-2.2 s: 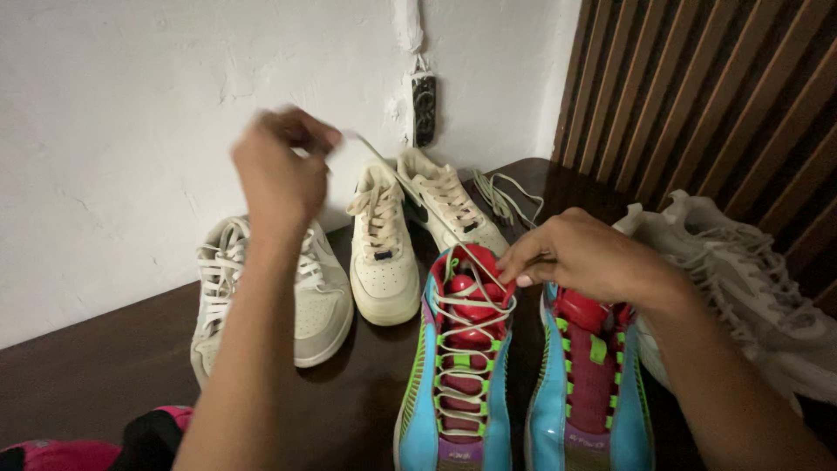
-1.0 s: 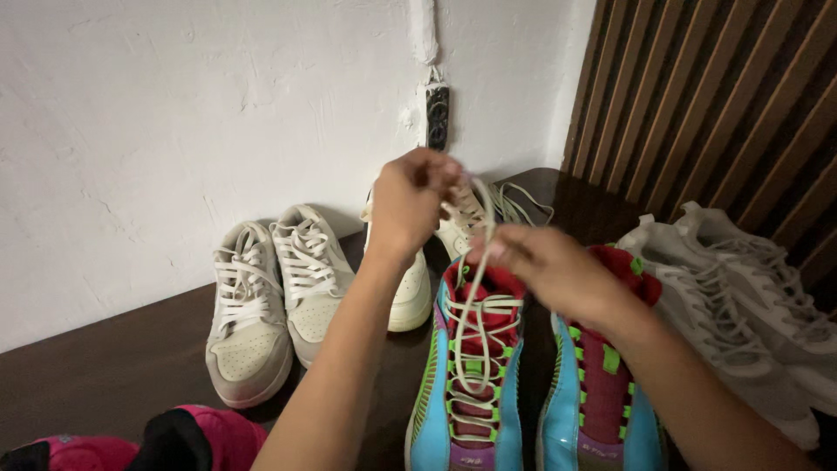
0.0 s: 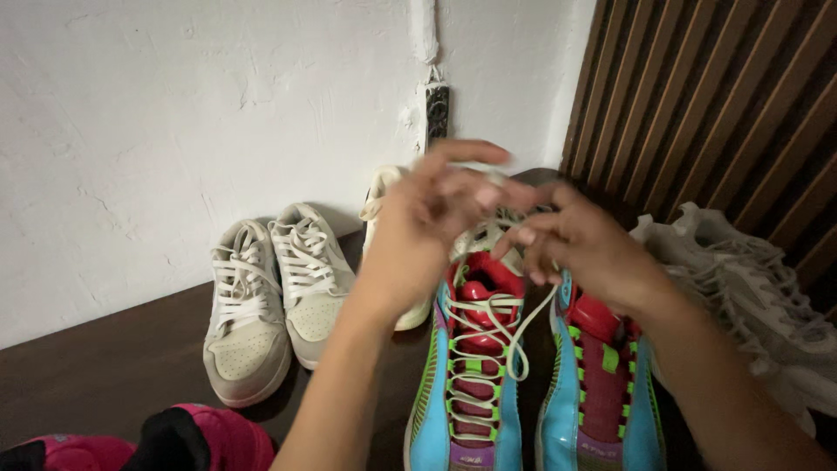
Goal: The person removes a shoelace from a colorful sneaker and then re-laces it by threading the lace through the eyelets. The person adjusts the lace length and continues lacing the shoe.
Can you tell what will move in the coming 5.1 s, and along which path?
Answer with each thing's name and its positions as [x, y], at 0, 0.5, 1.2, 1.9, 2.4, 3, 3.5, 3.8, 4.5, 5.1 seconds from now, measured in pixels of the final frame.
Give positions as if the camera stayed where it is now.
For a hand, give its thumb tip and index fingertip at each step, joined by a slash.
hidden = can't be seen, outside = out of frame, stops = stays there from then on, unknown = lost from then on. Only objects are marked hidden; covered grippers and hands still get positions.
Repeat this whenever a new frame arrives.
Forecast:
left hand: [489, 205]/[510, 160] [474, 150]/[473, 81] [492, 175]/[521, 83] [523, 202]/[547, 91] [533, 209]/[512, 121] [499, 264]/[481, 208] [451, 253]/[454, 258] [450, 244]/[455, 236] [325, 268]/[314, 250] [446, 267]/[454, 247]
right hand: [521, 228]/[517, 214] [546, 215]/[541, 211] [516, 226]/[514, 217] [514, 244]/[507, 237] [525, 227]/[508, 229] [520, 229]/[509, 222] [515, 257]/[508, 247] [495, 255]/[495, 270] [648, 199]/[655, 169] [492, 269]/[497, 256]

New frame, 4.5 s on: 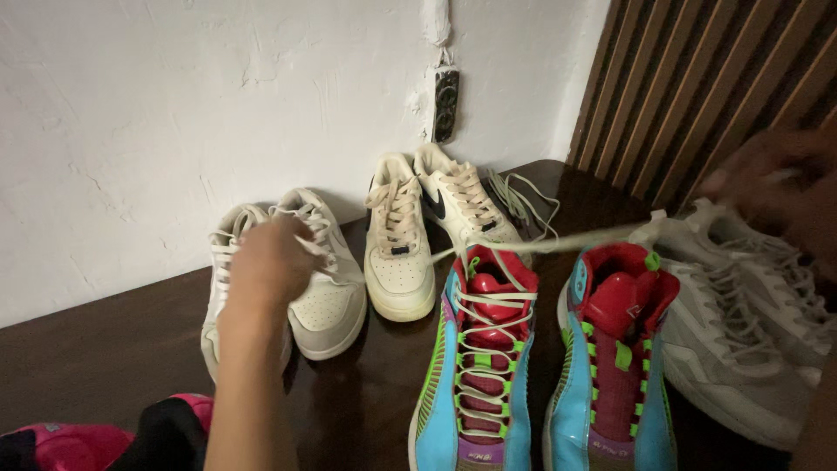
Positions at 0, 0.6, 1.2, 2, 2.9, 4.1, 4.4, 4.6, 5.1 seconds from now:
left hand: [329, 257]/[317, 238] [454, 258]/[462, 237] [408, 282]/[407, 276] [483, 238]/[492, 236] [496, 245]/[498, 238] [490, 246]/[499, 260] [465, 236]/[475, 244] [451, 254]/[447, 247] [425, 231]/[431, 227]
right hand: [666, 191]/[672, 161] [503, 260]/[507, 247] [597, 282]/[600, 283] [528, 235]/[499, 216] [505, 260]/[512, 252] [487, 285]/[501, 273] [526, 267]/[528, 277] [570, 308]/[568, 312] [573, 347]/[605, 362]

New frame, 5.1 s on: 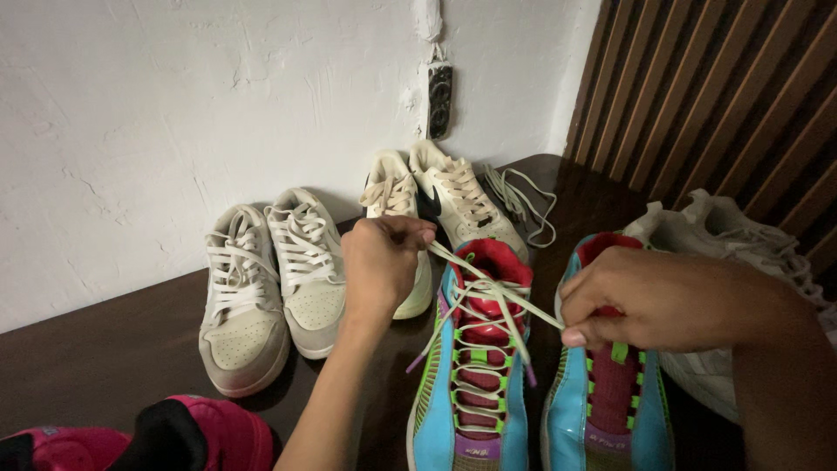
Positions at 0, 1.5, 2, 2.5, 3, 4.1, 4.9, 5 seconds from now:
blue, red and green sneaker: [475, 357] [475, 357] [477, 359] [578, 139] [609, 89] [559, 170] [564, 189] [563, 187]
off-white shoelace with purple tips: [487, 290] [490, 308] [479, 322] [642, 75] [627, 66] [565, 147] [573, 167] [561, 150]
off-white shoelace with purple tips: [519, 201] [519, 201] [519, 201] [519, 201] [527, 189] [505, 66] [514, 108] [509, 113]
left hand: [423, 227]/[429, 223] [473, 304]/[457, 296] [453, 248]/[439, 230] [421, 182]/[408, 174] [540, 208]/[529, 205] [435, 97]/[426, 90] [457, 138]/[453, 131] [459, 138]/[455, 133]
right hand: [573, 342]/[606, 357] [514, 312]/[528, 300] [457, 316]/[465, 269] [606, 40]/[609, 8] [613, 35]/[635, 10] [532, 125]/[533, 99] [531, 161]/[544, 111] [524, 187]/[560, 118]

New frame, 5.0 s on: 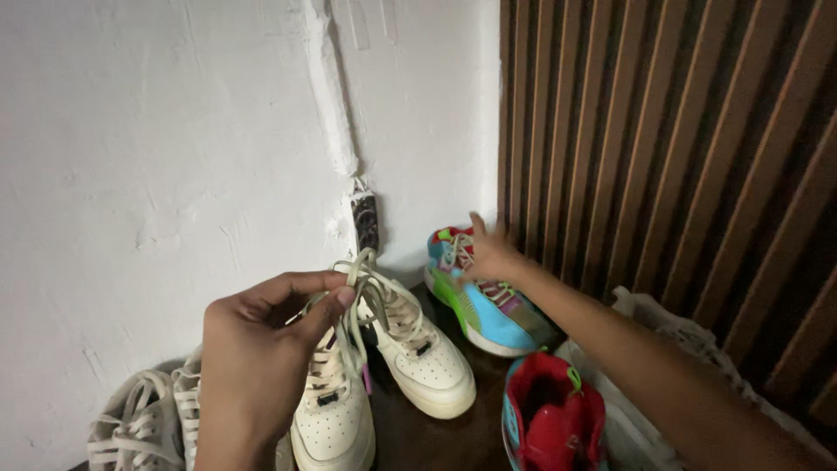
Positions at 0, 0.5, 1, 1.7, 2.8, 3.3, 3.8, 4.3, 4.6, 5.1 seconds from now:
blue, red and green sneaker: [555, 419] [555, 419] outside outside outside stops
off-white shoelace with purple tips: [358, 304] [333, 331] [358, 388] outside outside [432, 454] [376, 421] [460, 371] [447, 417] outside
left hand: [346, 295]/[344, 287] [312, 302]/[311, 287] [356, 345]/[352, 331] [307, 393]/[306, 379] outside [371, 459]/[361, 469] [220, 406]/[237, 414] [382, 422]/[377, 419] [398, 460]/[387, 450] [466, 464]/[465, 430]
right hand: [456, 289]/[477, 218] [466, 332]/[474, 241] [557, 454]/[482, 358] outside outside [499, 404]/[490, 385] [538, 364]/[546, 380] [567, 259]/[561, 257] [502, 362]/[495, 357] [469, 420]/[469, 407]

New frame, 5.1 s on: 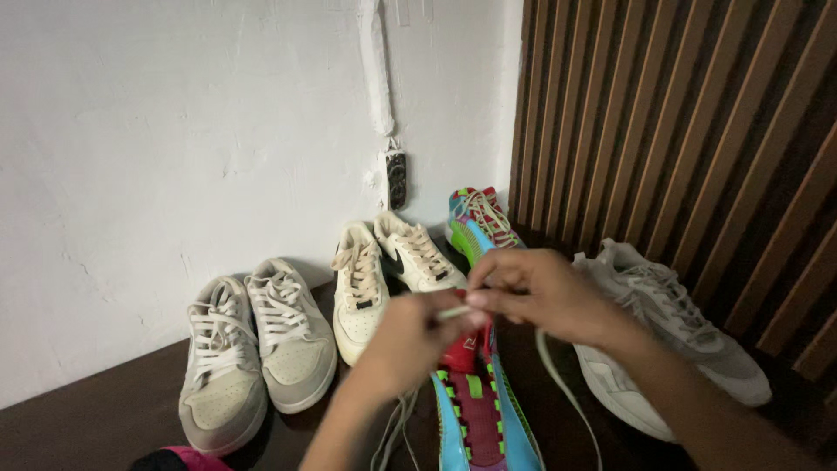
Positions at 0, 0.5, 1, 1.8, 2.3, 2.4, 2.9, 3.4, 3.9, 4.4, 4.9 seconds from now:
blue, red and green sneaker: [479, 399] [479, 399] [479, 399] [479, 399] [479, 399] [479, 399] [479, 399] [479, 399] [479, 399] [472, 396] [461, 399]
off-white shoelace with purple tips: [454, 313] [408, 275] [498, 279] [496, 226] [483, 243] [490, 243] [490, 306] [506, 351] [565, 413] [536, 328] [531, 321]
left hand: [472, 323]/[473, 306] [265, 222]/[282, 239] [370, 287]/[366, 305] [320, 273]/[326, 295] [399, 297]/[398, 317] [372, 290]/[374, 318] [334, 325]/[341, 329] [450, 359]/[454, 360] [487, 418]/[487, 401] outside/[487, 426] [506, 470]/[486, 438]
right hand: [477, 299]/[477, 297] [532, 308]/[534, 315] [639, 192]/[625, 199] [674, 162]/[667, 160] [555, 225]/[546, 220] [604, 197]/[602, 214] [580, 243]/[594, 215] [520, 335]/[534, 356] [524, 397]/[515, 393] [502, 418]/[499, 414] [502, 419]/[498, 420]

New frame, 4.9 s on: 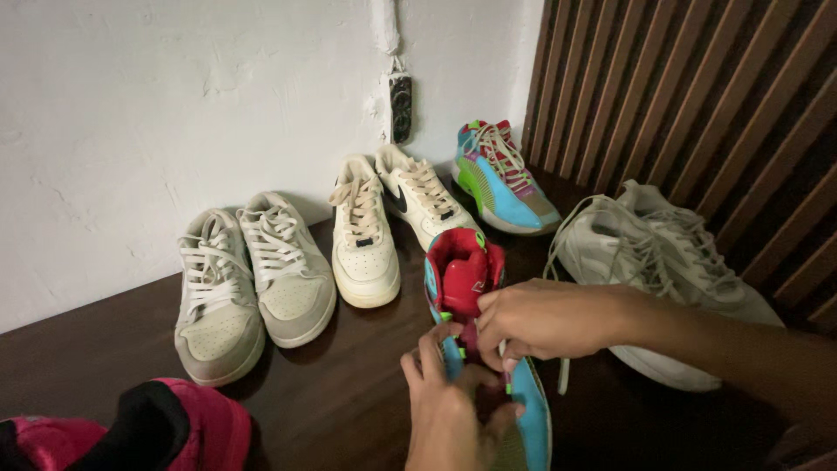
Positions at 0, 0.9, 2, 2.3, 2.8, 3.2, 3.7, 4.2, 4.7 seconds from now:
left hand: [513, 418]/[494, 385] [509, 408]/[506, 380] [499, 413]/[507, 391] [498, 411]/[506, 386] [502, 405]/[505, 389] [502, 404]/[504, 385] [501, 404]/[504, 380] [504, 406]/[511, 381] [539, 419]/[525, 392]
right hand: [513, 368]/[508, 368] [517, 366]/[513, 369] [517, 375]/[513, 378] [517, 370]/[513, 372] [517, 370]/[516, 374] [518, 375]/[519, 377] [513, 378]/[510, 379] [517, 376]/[523, 370] [542, 370]/[535, 373]

